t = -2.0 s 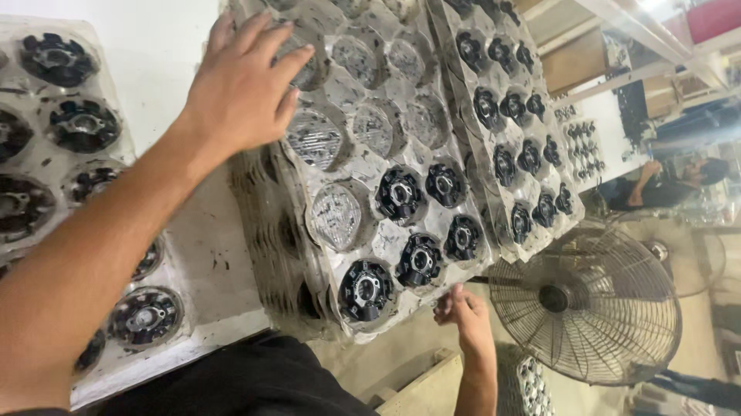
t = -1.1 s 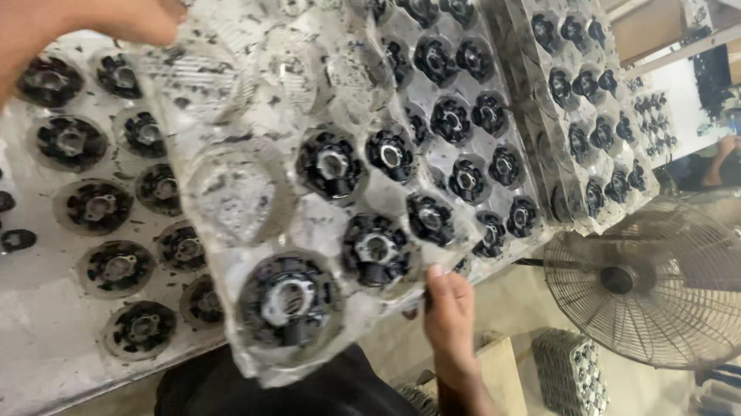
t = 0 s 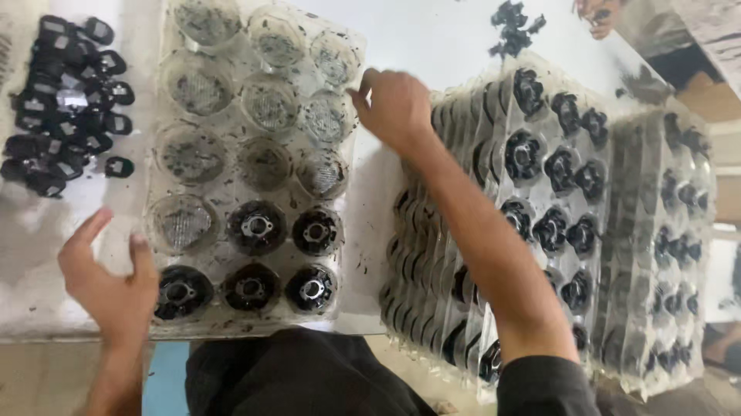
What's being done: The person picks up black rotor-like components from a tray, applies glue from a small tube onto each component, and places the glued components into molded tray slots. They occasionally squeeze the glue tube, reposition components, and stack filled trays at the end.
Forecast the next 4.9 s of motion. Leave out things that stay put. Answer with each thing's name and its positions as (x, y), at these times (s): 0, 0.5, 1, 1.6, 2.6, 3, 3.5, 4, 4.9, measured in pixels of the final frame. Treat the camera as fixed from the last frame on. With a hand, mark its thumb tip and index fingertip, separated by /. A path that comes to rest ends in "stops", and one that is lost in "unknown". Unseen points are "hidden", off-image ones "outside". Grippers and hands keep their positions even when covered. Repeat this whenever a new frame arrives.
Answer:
clear tray with five black rotors: (257, 162) (260, 178) (260, 180) (241, 199) (402, 202) (457, 187) (489, 200) (532, 236) (576, 256)
left hand: (136, 237)/(104, 221) (265, 331)/(247, 328) (237, 324)/(224, 324) (162, 340)/(149, 343) (251, 277)/(237, 266) (314, 262)/(301, 251) (427, 332)/(414, 320) (490, 379)/(475, 361) (506, 287)/(512, 269)
right hand: (351, 91)/(369, 94) (288, 13)/outside (303, 33)/(314, 21) (348, 40)/(362, 24) (611, 85)/(633, 74) (610, 92)/(629, 81) (610, 65)/(617, 59) (601, 112)/(631, 91) (488, 294)/(502, 254)

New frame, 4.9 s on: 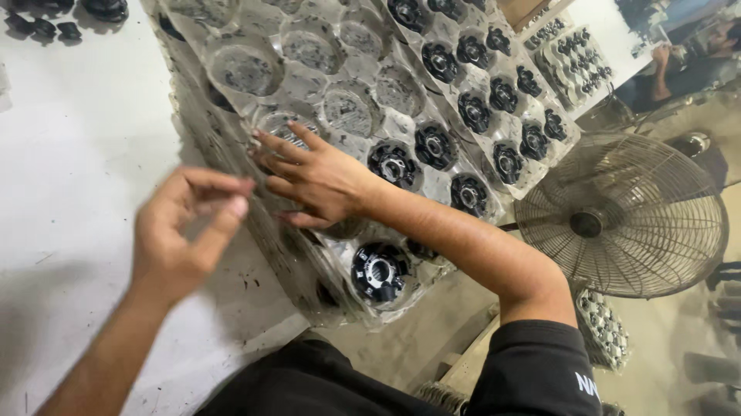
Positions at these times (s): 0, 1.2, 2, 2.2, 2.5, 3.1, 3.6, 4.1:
clear tray with five black rotors: (342, 127) (355, 139) stops
stack of filled rotor trays: (289, 220) (291, 242) (296, 220) (286, 228) (280, 228) (300, 213) (315, 198) (312, 209)
left hand: (235, 208)/(232, 190) (203, 159)/(181, 131) (222, 159)/(204, 137) (220, 161)/(203, 139) (220, 161)/(204, 135) (222, 159)/(201, 134) (224, 152)/(202, 129) (229, 148)/(201, 125)
right hand: (278, 219)/(263, 178) (254, 298)/(251, 286) (266, 323)/(270, 317) (266, 332)/(271, 324) (265, 329)/(271, 323) (269, 330)/(277, 326) (276, 327)/(283, 321) (275, 311)/(281, 309)

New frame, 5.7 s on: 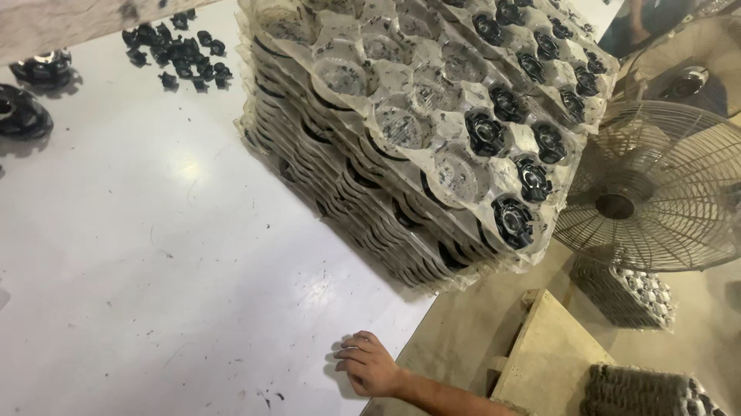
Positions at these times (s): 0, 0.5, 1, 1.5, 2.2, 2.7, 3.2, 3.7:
clear tray of small black coils: hidden outside outside outside (124, 382) outside outside outside
right hand: (350, 368)/(341, 368) (331, 394)/(323, 389) (337, 391)/(327, 385) (334, 357)/(333, 348) (252, 364)/(236, 332) outside/(204, 399) outside outside

